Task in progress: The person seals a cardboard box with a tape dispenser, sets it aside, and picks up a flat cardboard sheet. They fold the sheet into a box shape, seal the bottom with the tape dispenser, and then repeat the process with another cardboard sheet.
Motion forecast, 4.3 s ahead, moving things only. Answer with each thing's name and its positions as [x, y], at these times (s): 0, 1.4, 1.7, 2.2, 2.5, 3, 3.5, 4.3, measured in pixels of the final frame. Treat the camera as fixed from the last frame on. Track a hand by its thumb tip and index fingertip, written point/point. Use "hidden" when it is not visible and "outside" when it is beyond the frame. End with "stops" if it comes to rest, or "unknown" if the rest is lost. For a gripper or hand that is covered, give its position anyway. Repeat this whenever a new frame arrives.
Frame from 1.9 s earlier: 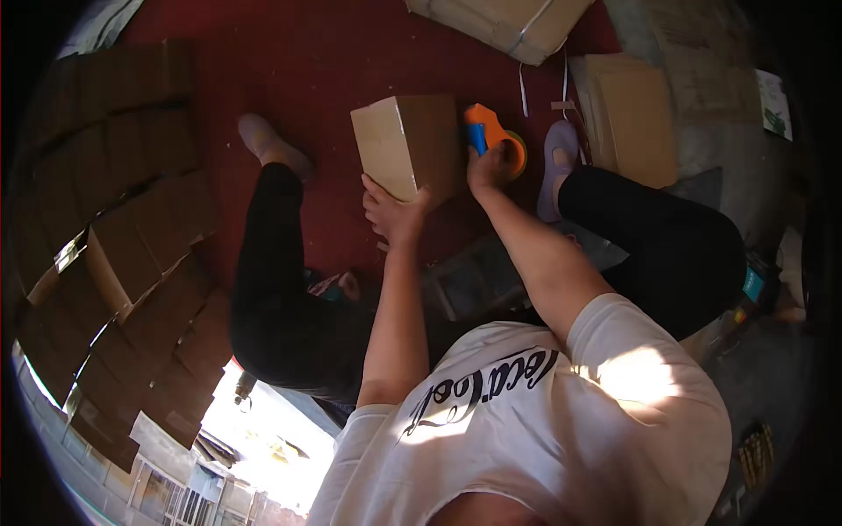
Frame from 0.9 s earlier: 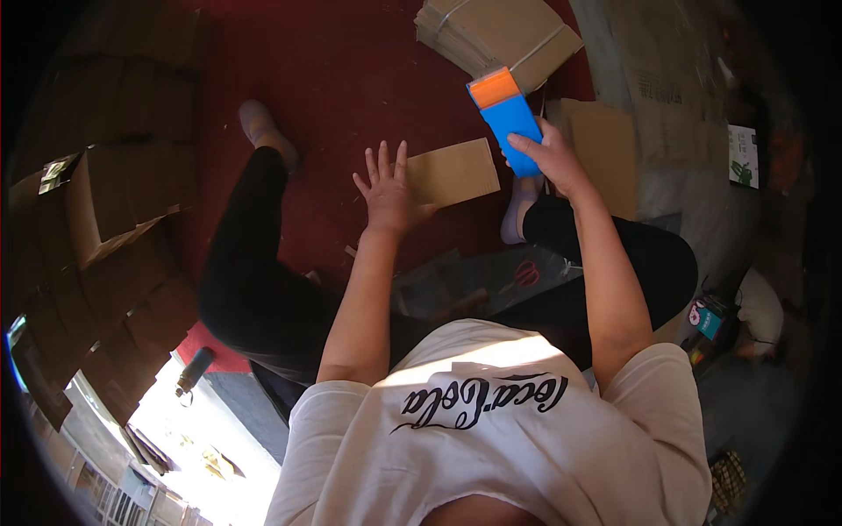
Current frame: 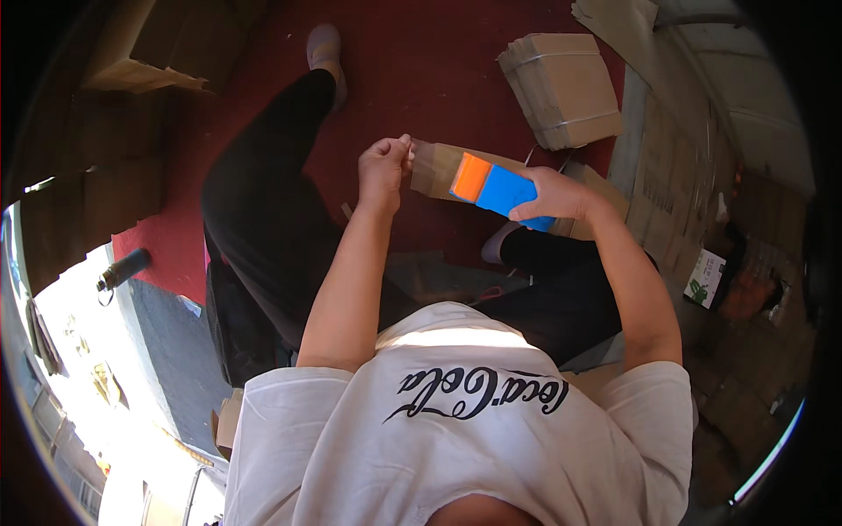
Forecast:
brown cardboard box: [450, 172] [450, 172] [450, 172] [466, 186] [465, 181] [472, 177] [471, 182] [462, 185]
orange and blue tape dispenser: [500, 191] [484, 192] [480, 192] [484, 194] [481, 193] [484, 186] [511, 194] [549, 210]
left hand: [409, 138]/[412, 152] [425, 170]/[417, 176] [411, 169]/[403, 171] [425, 152]/[418, 148] [417, 142]/[415, 143] [438, 154]/[437, 145] [434, 157]/[435, 147] [424, 156]/[423, 149]
right hand: [513, 219]/[507, 198] [476, 198]/[502, 193] [476, 198]/[503, 194] [478, 200]/[504, 196] [475, 199]/[501, 194] [472, 192]/[478, 171] [508, 202]/[518, 193] [554, 220]/[552, 210]

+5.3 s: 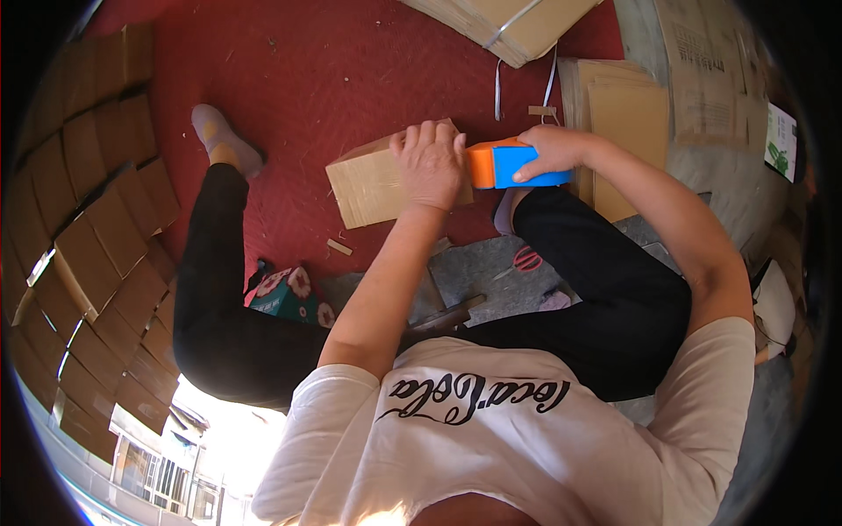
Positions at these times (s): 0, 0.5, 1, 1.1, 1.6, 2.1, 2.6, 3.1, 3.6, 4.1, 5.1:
brown cardboard box: [392, 178] [352, 173] [355, 169] [355, 170] [359, 170] [384, 181] [377, 183] [383, 179] [388, 178] [394, 180] [367, 152]
orange and blue tape dispenser: [516, 164] [410, 183] [437, 163] [453, 157] [489, 156] [493, 174] [492, 129] [499, 96] stops
left hand: [462, 140]/[449, 128] [355, 176]/[330, 144] [347, 170]/[324, 142] [348, 170]/[325, 141] [394, 164]/[368, 136] [461, 169]/[444, 142] [452, 172]/[438, 139] [446, 169]/[422, 141] [401, 179]/[383, 147] [300, 156]/[335, 146] [283, 148]/[323, 138]
right hand: [520, 184]/[525, 160] [418, 205]/[430, 174] [447, 183]/[453, 157] [458, 178]/[465, 155] [484, 174]/[500, 150] [474, 185]/[496, 169] [475, 145]/[489, 136] [444, 124]/[454, 124] [450, 124]/[453, 133] [458, 118]/[440, 124] [426, 99]/[408, 109]

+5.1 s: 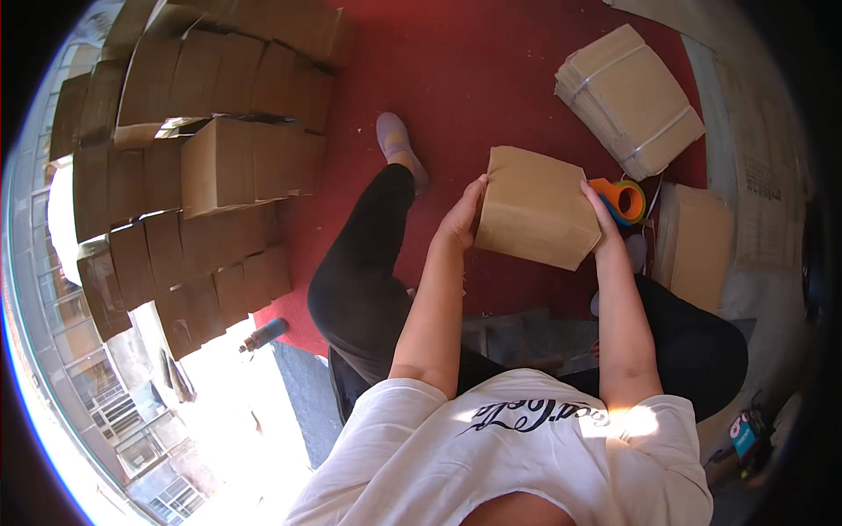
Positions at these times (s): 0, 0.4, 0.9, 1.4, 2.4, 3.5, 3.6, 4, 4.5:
brown cardboard box: [537, 206] [490, 135] [192, 203] [196, 169] [186, 170] stops
flat cardboard sheet that folds into a box: [700, 250] [700, 250] [700, 250] [700, 250] [705, 258] [550, 251] [534, 239] [535, 255] [544, 258]
left hand: [482, 174]/[500, 185] [408, 226]/[393, 197] [197, 229]/[206, 224] [173, 198]/[194, 178] [219, 248]/[221, 245] [539, 237]/[534, 226] [533, 229]/[525, 217] [540, 236]/[529, 217] [538, 237]/[524, 212]
right hand: [584, 184]/[565, 189] [571, 147]/[544, 131] [461, 229]/[477, 171] [523, 242]/[531, 208] [677, 255]/[689, 253] [553, 237]/[558, 237] [533, 246]/[539, 240] [535, 250]/[536, 234] [553, 249]/[557, 227]

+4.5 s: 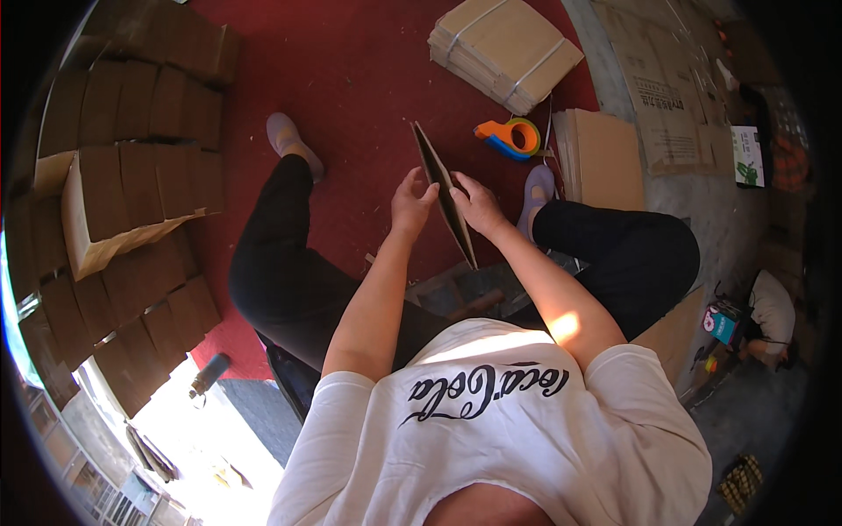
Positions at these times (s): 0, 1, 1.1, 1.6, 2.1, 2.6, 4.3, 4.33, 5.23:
left hand: [436, 187]/[418, 170] [405, 199]/[398, 192] [412, 201]/[408, 195] [441, 226]/[429, 202] [431, 220]/[418, 200] [435, 201]/[405, 182] [423, 194]/[406, 185] [423, 195]/[406, 185] [423, 192]/[404, 173]
right hand: [454, 192]/[453, 172] [503, 202]/[510, 193] [500, 202]/[508, 192] [475, 227]/[480, 196] [475, 218]/[490, 204] [475, 203]/[501, 180] [449, 189]/[455, 161] stops

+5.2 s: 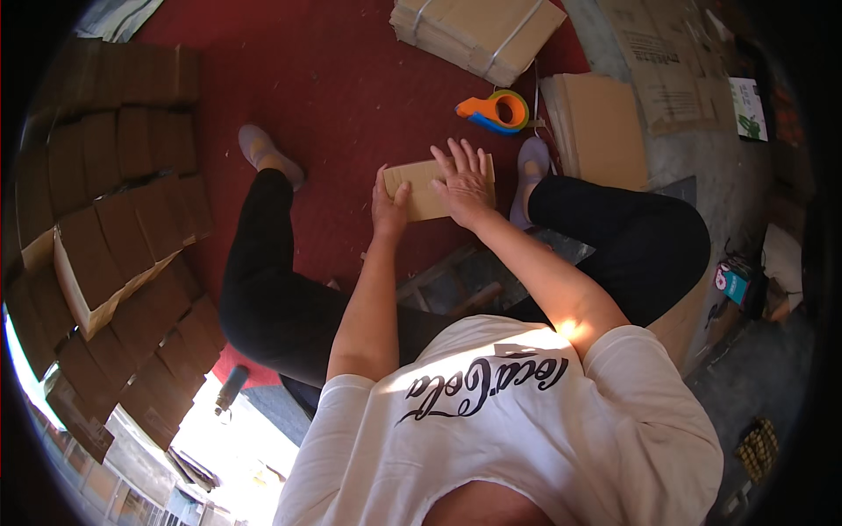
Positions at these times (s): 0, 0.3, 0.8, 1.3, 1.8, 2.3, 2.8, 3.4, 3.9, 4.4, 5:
orange and blue tape dispenser: [495, 112] [495, 112] [495, 112] [495, 112] [495, 112] [495, 112] [495, 112] [495, 112] [495, 112] [494, 111] [472, 111]
left hand: [407, 183]/[384, 164] [405, 178]/[387, 161] [409, 195]/[363, 184] [451, 213]/[417, 171] [453, 212]/[416, 171] [454, 208]/[421, 166] [449, 204]/[418, 165] [455, 200]/[418, 165] [455, 193]/[423, 158] stops
right hand: [434, 181]/[435, 147] [482, 162]/[492, 139] [431, 143]/[421, 120] [425, 138]/[416, 122] [417, 138]/[419, 135] [428, 138]/[422, 138] [424, 144]/[422, 136] [428, 138]/[424, 136] [425, 138]/[426, 137] [485, 130]/[500, 115] [478, 124]/[486, 114]

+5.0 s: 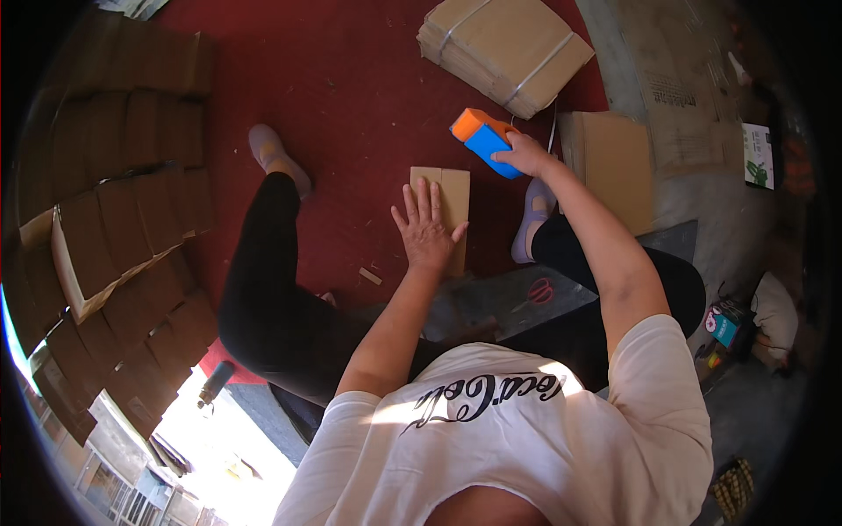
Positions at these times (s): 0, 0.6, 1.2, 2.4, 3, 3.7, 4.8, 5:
orange and blue tape dispenser: [489, 142] [521, 187] [498, 241] [468, 206] [478, 191] [476, 187] [465, 183] [463, 187]
left hand: [466, 225]/[432, 184] [458, 223]/[424, 187] [406, 189]/[423, 178] [374, 173]/[384, 180] [410, 175]/[421, 179] [428, 178]/[424, 183] [475, 220]/[416, 197] [468, 216]/[410, 196]
right hand: [493, 156]/[502, 146] [526, 196]/[522, 179] [521, 257]/[505, 223] [479, 208]/[500, 208] [472, 193]/[513, 187] [468, 191]/[509, 183] [448, 187]/[482, 178] [444, 190]/[476, 180]

